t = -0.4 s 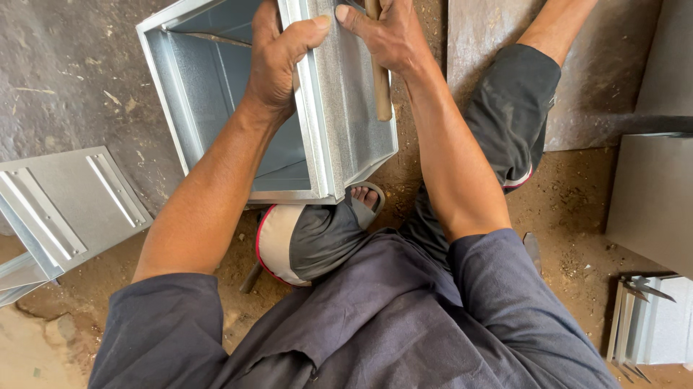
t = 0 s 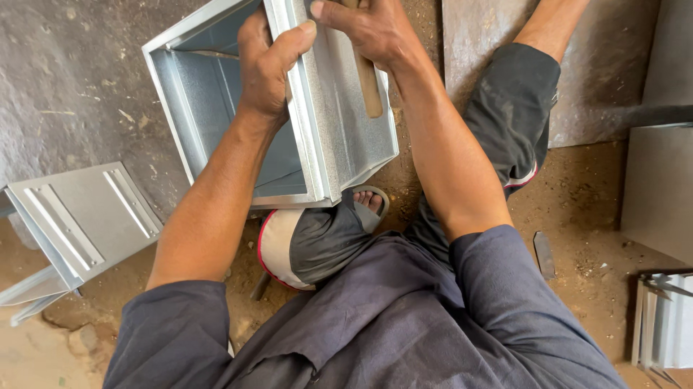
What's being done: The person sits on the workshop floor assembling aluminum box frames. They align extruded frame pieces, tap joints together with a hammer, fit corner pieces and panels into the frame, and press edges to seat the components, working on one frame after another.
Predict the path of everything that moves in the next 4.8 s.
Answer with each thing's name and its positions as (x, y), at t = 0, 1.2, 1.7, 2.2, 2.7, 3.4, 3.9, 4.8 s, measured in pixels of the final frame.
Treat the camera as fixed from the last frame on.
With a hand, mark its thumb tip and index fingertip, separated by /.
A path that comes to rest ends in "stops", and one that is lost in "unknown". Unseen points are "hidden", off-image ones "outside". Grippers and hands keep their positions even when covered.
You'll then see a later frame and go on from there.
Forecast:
open sheet-metal box: (276, 97) (279, 100) (276, 104) (276, 103) (275, 104) (248, 113) stops
wooden-handled hammer: (362, 49) hidden hidden hidden (417, 44) (431, 137) (426, 127) (435, 128)
dark iron wide-bladed chisel: (262, 283) (262, 283) (262, 283) (262, 283) (262, 283) (262, 283) (263, 253) (215, 253)
left hand: (305, 35)/(311, 20) (301, 40)/(303, 23) (301, 48)/(311, 20) (300, 47)/(319, 17) (298, 47)/(318, 27) (262, 65)/(261, 29) (271, 250)/(242, 237) (228, 244)/(236, 263)

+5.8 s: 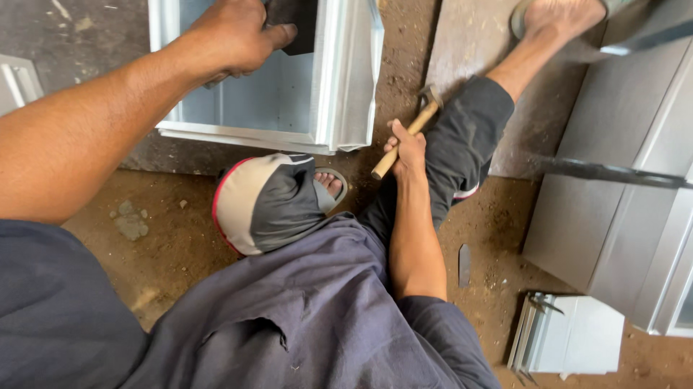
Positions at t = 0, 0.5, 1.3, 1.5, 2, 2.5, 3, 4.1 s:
open sheet-metal box: (271, 63) (274, 49) (271, 61) (271, 60) (268, 70) (268, 74) (264, 47) (264, 47)
wooden-handled hammer: (408, 134) (400, 28) (394, 42) (406, 51) (432, 71) (482, 64) (418, 145) (436, 89)
dark iron wide-bladed chisel: (284, 24) hidden hidden hidden hidden hidden (303, 41) (172, 242)
left hand: (292, 31)/(261, 50) (341, 46)/(332, 30) (361, 36)/(355, 20) (359, 35)/(355, 19) (363, 31)/(361, 29) (356, 40)/(352, 33) (301, 49)/(284, 38) (106, 45)/outside
right hand: (392, 110)/(390, 113) (378, 23)/outside (375, 42)/(370, 3) unknown

